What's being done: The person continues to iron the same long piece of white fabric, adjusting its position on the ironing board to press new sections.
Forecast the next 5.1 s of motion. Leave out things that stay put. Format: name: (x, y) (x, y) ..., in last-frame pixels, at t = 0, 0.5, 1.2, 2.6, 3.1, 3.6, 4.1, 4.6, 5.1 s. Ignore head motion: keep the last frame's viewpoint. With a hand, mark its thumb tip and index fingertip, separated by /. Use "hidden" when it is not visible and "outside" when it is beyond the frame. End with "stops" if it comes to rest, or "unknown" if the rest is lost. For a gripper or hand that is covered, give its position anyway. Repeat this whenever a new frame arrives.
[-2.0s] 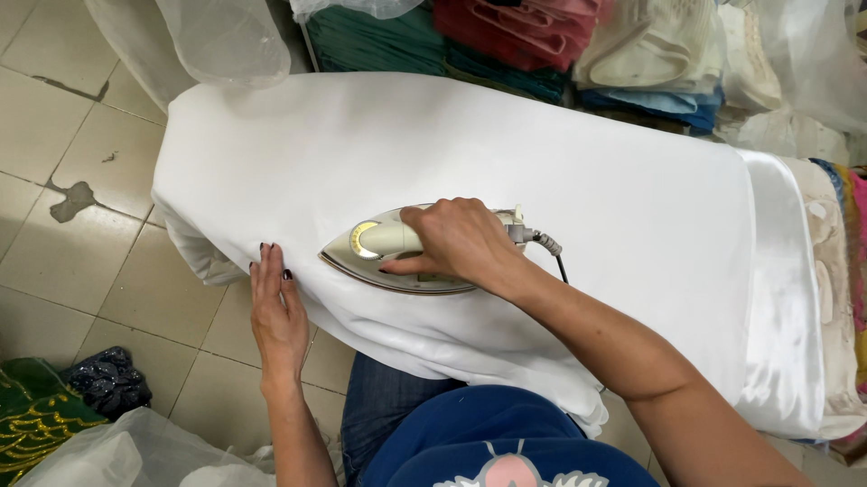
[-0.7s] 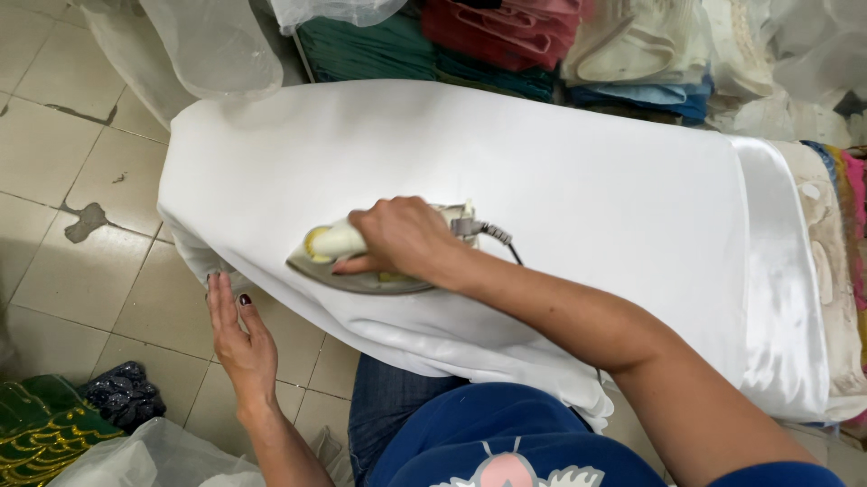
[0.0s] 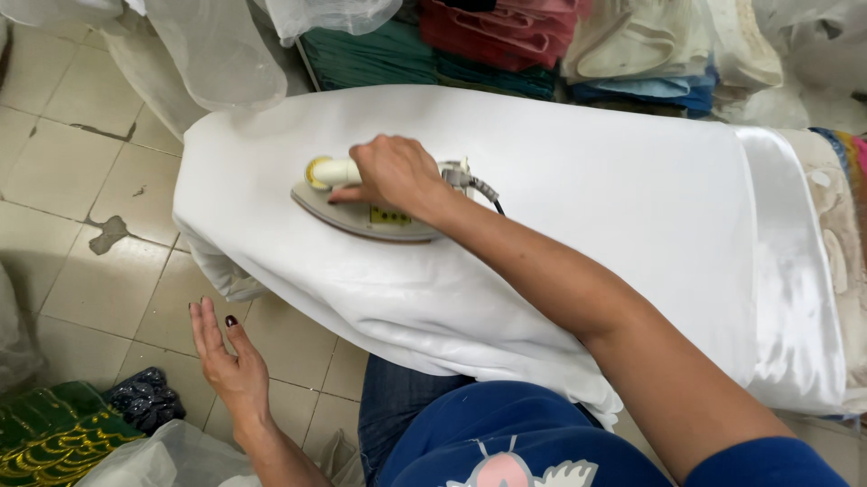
cream electric iron: (379, 202) (386, 205) (601, 222) (514, 260) (490, 215) (472, 253) (397, 182) (517, 262) (727, 234)
left hand: (232, 333)/(206, 308) (270, 314)/(251, 283) (308, 295)/(293, 264) (357, 286)/(314, 253) (356, 286)/(313, 259) (317, 284)/(289, 257) (286, 304)/(254, 276) (345, 287)/(320, 254) (383, 291)/(356, 252)
right hand: (331, 209)/(372, 181) (341, 206)/(377, 189) (575, 214)/(611, 209) (489, 283)/(529, 252) (466, 230)/(497, 200) (444, 284)/(471, 246) (353, 195)/(389, 166) (481, 282)/(514, 255) (714, 219)/(748, 223)

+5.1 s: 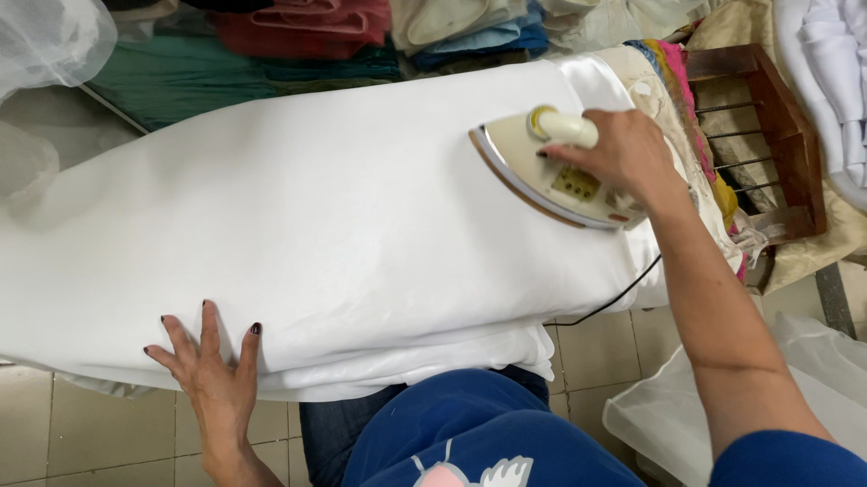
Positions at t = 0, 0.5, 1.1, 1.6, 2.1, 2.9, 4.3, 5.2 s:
cream electric iron: (562, 170) (497, 265) (449, 150) (420, 255) (323, 149) (519, 254) (493, 97) (440, 178)
left hand: (255, 342)/(210, 312) (256, 342)/(207, 310) (254, 343)/(206, 312) (252, 342)/(205, 311) (250, 341)/(203, 309) (239, 338)/(155, 319) (235, 341)/(166, 320) (241, 337)/(175, 315)
right hand: (546, 160)/(578, 154) (485, 300)/(514, 263) (421, 156)/(465, 136) (403, 295)/(436, 251) (284, 156)/(323, 126) (488, 265)/(524, 249) (469, 88)/(506, 72) (408, 186)/(449, 167)

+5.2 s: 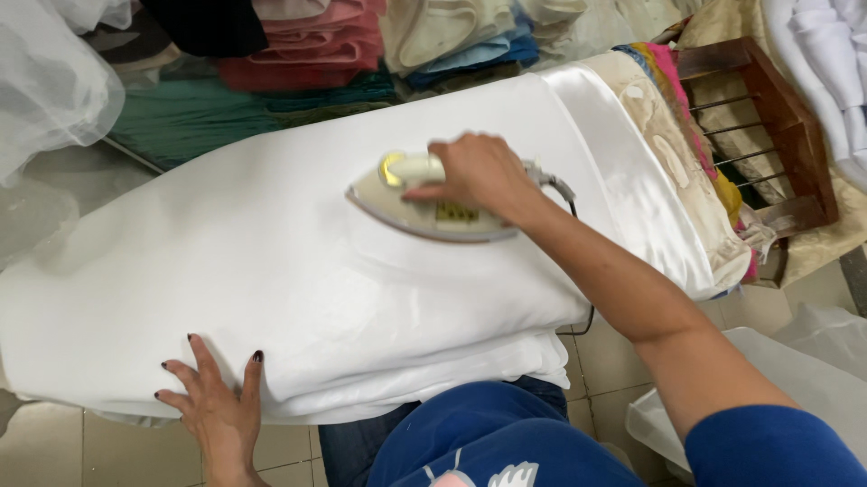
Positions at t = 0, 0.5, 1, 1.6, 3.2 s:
cream electric iron: (436, 199) (307, 165) (283, 199) (623, 158) (764, 137)
left hand: (254, 366)/(191, 349) (230, 386)/(159, 372) (234, 387)/(164, 367) (265, 361)/(214, 336) unknown
right hand: (406, 208)/(445, 187) (242, 179)/(284, 141) (212, 212)/(255, 178) (592, 131)/(641, 135) (748, 94)/(816, 120)

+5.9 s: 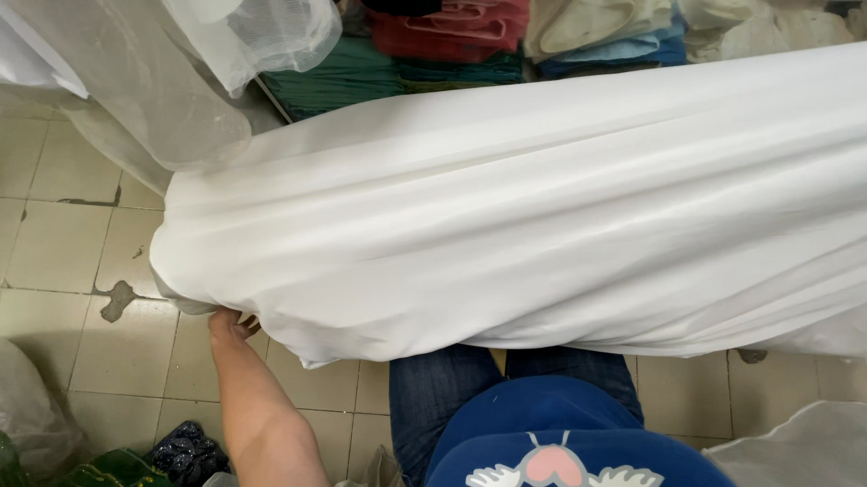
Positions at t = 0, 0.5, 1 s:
long white satin fabric: (494, 223) (487, 225) (464, 228)
left hand: (240, 293)/(218, 316) (95, 327)/(92, 330) unknown

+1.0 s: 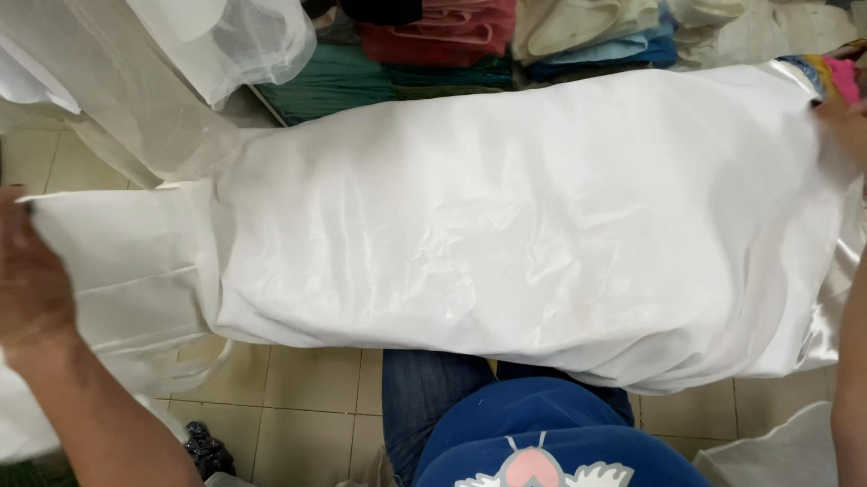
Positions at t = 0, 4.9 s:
right hand: (821, 77)/(840, 58) outside

